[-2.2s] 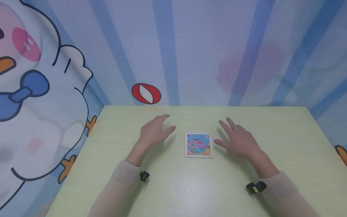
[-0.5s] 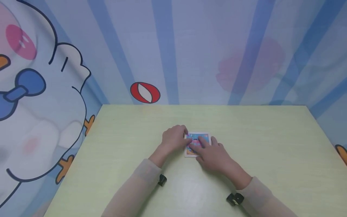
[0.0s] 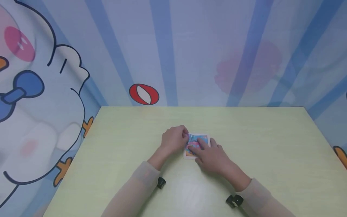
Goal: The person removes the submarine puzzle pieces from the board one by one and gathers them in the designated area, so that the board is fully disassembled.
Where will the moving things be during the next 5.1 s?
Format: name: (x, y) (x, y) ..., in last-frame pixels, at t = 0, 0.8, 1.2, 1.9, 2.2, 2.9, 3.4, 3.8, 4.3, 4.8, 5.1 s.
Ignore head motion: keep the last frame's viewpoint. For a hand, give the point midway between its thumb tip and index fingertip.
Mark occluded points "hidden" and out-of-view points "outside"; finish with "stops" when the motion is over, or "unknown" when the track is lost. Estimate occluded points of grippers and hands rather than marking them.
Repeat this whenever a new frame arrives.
blue corner puzzle piece with purple spot: (191, 138) (163, 136) (153, 137) stops
blue edge puzzle piece with two tabs: (197, 137) (197, 137) (197, 137) (197, 137) (197, 137) (197, 137) (197, 137) (197, 137) (196, 137) (195, 135) (186, 133)
left hand: (186, 133) (161, 130) (151, 132) (151, 132) (158, 131) (182, 131) (191, 136) (191, 137) (191, 136) (189, 133) (181, 131)

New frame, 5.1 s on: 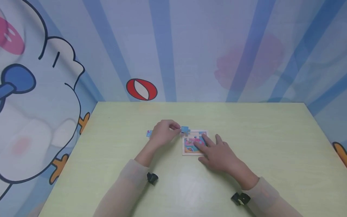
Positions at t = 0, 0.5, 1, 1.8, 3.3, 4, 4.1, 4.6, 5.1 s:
blue edge puzzle piece with two tabs: (185, 130) (167, 128) (164, 132) stops
light blue corner puzzle piece: (202, 134) (202, 134) (202, 134) (202, 134) (202, 134) (204, 135) (204, 135) (204, 134) (191, 132)
left hand: (179, 127) (162, 127) (159, 130) (158, 130) (197, 135) (198, 135) (198, 135) (199, 134) (188, 131)
right hand: (195, 146) (195, 146) (195, 146) (195, 146) (198, 154) stops

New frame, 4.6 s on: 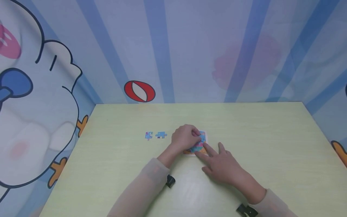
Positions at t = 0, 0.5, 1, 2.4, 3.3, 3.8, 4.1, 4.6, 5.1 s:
light blue corner puzzle piece: (202, 135) (189, 133) (172, 131) stops
pink submarine tail puzzle piece: (187, 143) (187, 143) (187, 143) (187, 143) (187, 143) (187, 143) (187, 142) (188, 142) (170, 143)
left hand: (197, 134) (186, 132) (171, 130) (175, 135) (184, 140) (184, 140) (184, 140) (184, 138) (166, 136)
right hand: (197, 155) (197, 156) (197, 156) (197, 156) (187, 155) stops

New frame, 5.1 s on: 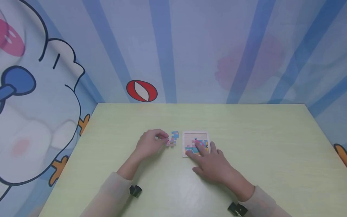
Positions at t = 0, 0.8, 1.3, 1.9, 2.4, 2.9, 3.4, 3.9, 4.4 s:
pink submarine tail puzzle piece: (171, 143) (150, 145) stops
left hand: (168, 136) (148, 139) (147, 137) (170, 135) (189, 138) (192, 141) (192, 141) (192, 140) (191, 136)
right hand: (188, 155) (188, 155) (188, 155) (191, 155) (197, 156) stops

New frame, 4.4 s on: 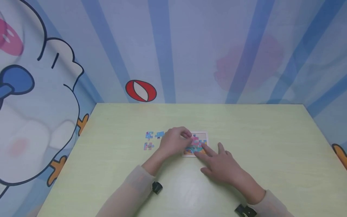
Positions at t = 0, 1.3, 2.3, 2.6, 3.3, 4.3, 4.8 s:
pink submarine body puzzle piece: (195, 141) (160, 146) hidden hidden (160, 145) stops
left hand: (190, 136) (159, 140) (168, 138) (178, 138) (198, 140) (199, 140) (198, 137)

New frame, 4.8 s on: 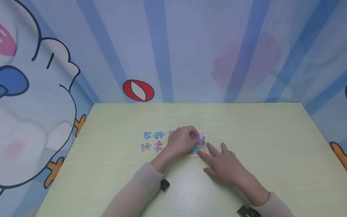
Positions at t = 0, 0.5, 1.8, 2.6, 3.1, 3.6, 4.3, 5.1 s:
pink and blue submarine nose puzzle piece: (201, 140) (185, 138) (172, 146) stops
orange and blue corner puzzle piece: (186, 151) (186, 151) (186, 151) (186, 151) (186, 150) (185, 150) (185, 150) (145, 156)
left hand: (197, 137) (182, 133) (174, 138) (184, 146) (185, 147) (185, 147) (183, 143) (145, 149)

